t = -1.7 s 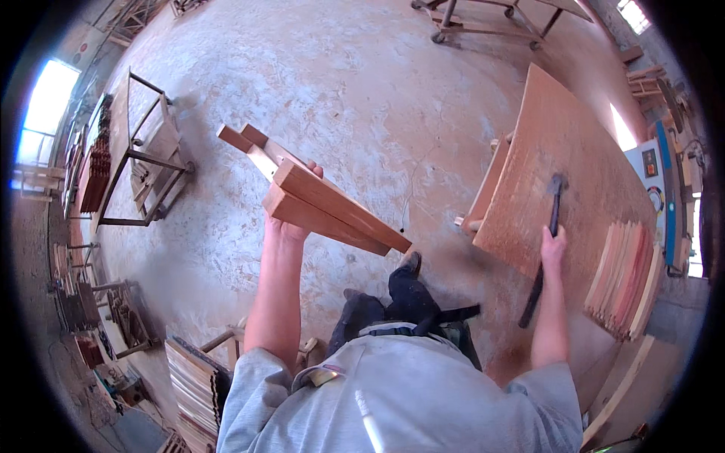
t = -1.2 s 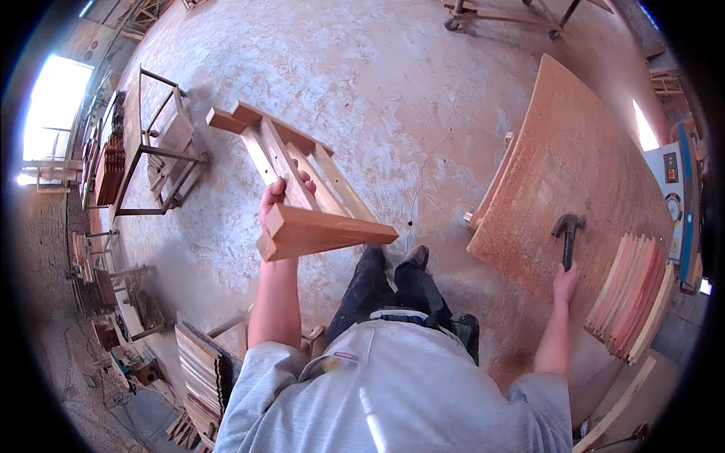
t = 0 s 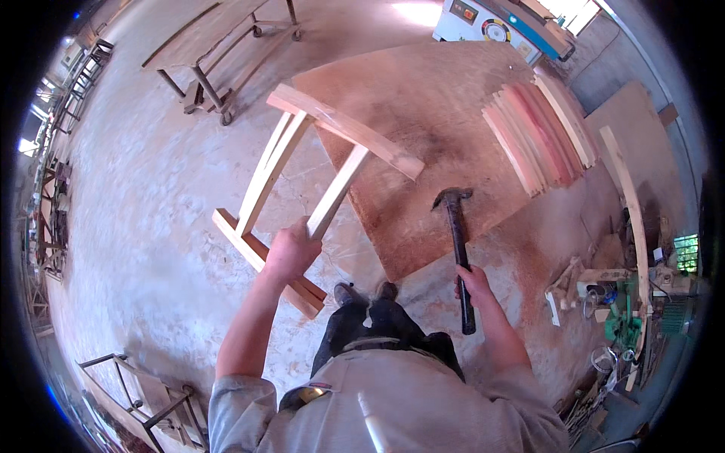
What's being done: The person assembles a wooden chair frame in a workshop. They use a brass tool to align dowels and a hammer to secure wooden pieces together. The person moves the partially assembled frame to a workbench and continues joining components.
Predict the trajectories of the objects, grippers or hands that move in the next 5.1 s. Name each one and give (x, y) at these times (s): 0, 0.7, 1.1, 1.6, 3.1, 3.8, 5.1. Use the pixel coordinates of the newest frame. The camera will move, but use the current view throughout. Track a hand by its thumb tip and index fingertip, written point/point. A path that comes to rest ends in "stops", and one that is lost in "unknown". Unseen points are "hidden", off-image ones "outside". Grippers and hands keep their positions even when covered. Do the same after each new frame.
black claw hammer: (459, 243) (477, 250) (484, 268) (479, 267) (481, 266) (475, 234) (484, 225)
wooden chair frame with two rails: (308, 190) (364, 196) (397, 200) (395, 197) (396, 198) (399, 206) (306, 280)
wooden chair frame with two rails: (301, 193) (364, 187) (396, 189) (395, 189) (396, 190) (398, 199) (290, 281)
left hand: (314, 239)/(310, 225) (349, 237)/(357, 230) (376, 229)/(382, 224) (372, 228)/(377, 218) (382, 228)/(381, 222) (376, 239)/(365, 233) (294, 314)/(298, 301)
right hand: (458, 266)/(459, 274) (473, 271)/(473, 279) (481, 288)/(479, 296) (476, 284)/(475, 292) (475, 283)/(475, 291) (469, 252)/(476, 249) (288, 267)/(283, 262)

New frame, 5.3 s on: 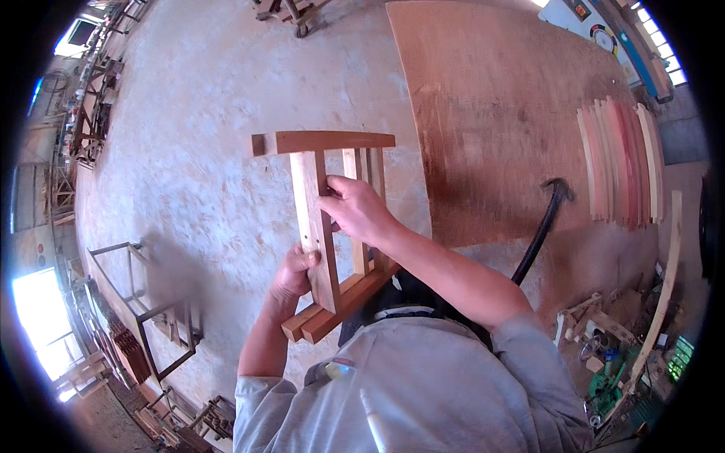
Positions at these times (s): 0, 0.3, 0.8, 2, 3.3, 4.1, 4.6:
wooden chair frame with two rails: (342, 226) (340, 230) (343, 227) (352, 224) (405, 194) (461, 148) (464, 143)
wooden chair frame with two rails: (325, 223) (325, 228) (327, 229) (340, 229) (382, 192) (439, 146) (441, 133)
left hand: (316, 255)/(328, 243) (317, 251)/(329, 239) (308, 259)/(322, 248) (294, 244)/(338, 240) (391, 232)/(408, 212) (464, 147)/(480, 161) (471, 113)/(484, 119)
right hand: (322, 202)/(319, 197) (321, 196)/(318, 195) (358, 203)/(359, 185) (388, 219)/(380, 214) (423, 211)/(407, 199) (456, 179)/(439, 178) (458, 171)/(440, 175)

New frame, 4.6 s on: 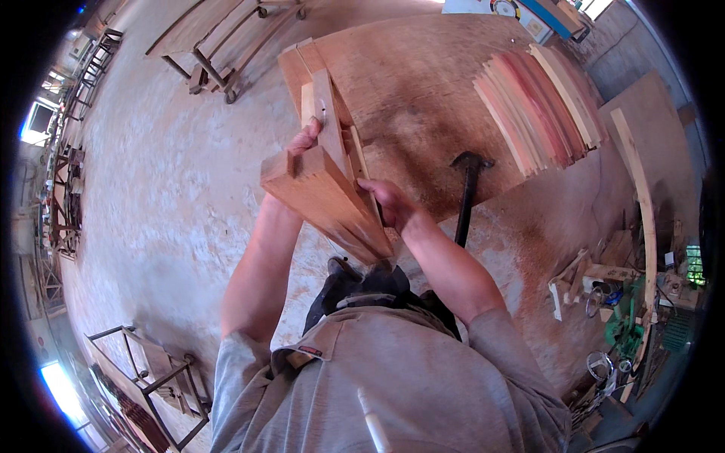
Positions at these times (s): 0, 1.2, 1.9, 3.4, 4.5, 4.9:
black claw hammer: (468, 198) (468, 198) (468, 198) (468, 198) (469, 216) (466, 217)
wooden chair frame with two rails: (342, 153) (292, 142) (313, 186) (350, 108) (360, 113) (357, 117)
wooden chair frame with two rails: (319, 153) (250, 194) (261, 201) (344, 109) (357, 107) (354, 111)
left hand: (318, 127)/(333, 127) (234, 207)/(257, 208) (241, 227)/(274, 204) (340, 152)/(349, 133) (354, 147)/(357, 144) (349, 149)/(348, 147)
right hand: (358, 180)/(344, 189) (362, 134)/(365, 123) (350, 181)/(345, 184) (482, 225)/(483, 222) (460, 265)/(467, 265) (452, 263)/(461, 263)

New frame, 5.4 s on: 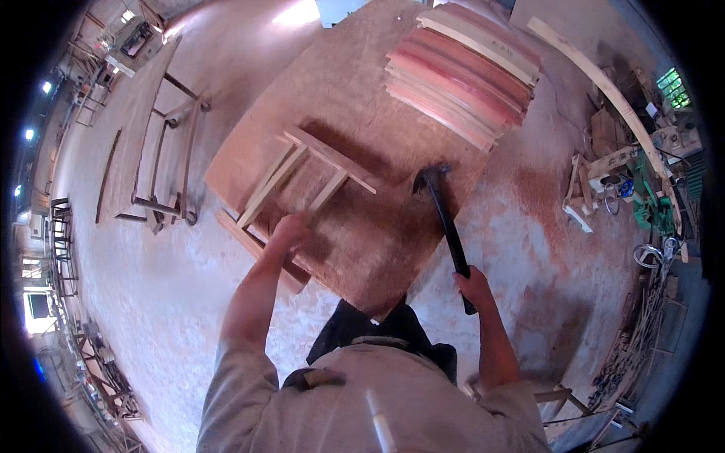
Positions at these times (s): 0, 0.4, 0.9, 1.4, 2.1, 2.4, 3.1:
black claw hammer: (450, 230) (421, 232) (415, 234) (417, 233) (413, 223) (412, 250) (406, 268)
wooden chair frame with two rails: (297, 202) (291, 197) (278, 176) (290, 187) (273, 183) (289, 168) (313, 235)
left hand: (308, 232)/(308, 222) (292, 236)/(292, 229) (260, 209)/(265, 202) (259, 214)/(266, 205) (277, 215)/(274, 200) (284, 206)/(276, 194) (338, 279)/(339, 258)
right hand: (454, 276)/(461, 275) (417, 277)/(423, 280) (411, 272)/(417, 278) (407, 273)/(416, 277) (384, 279)/(401, 270) (374, 290)/(393, 287) (350, 350)/(360, 348)

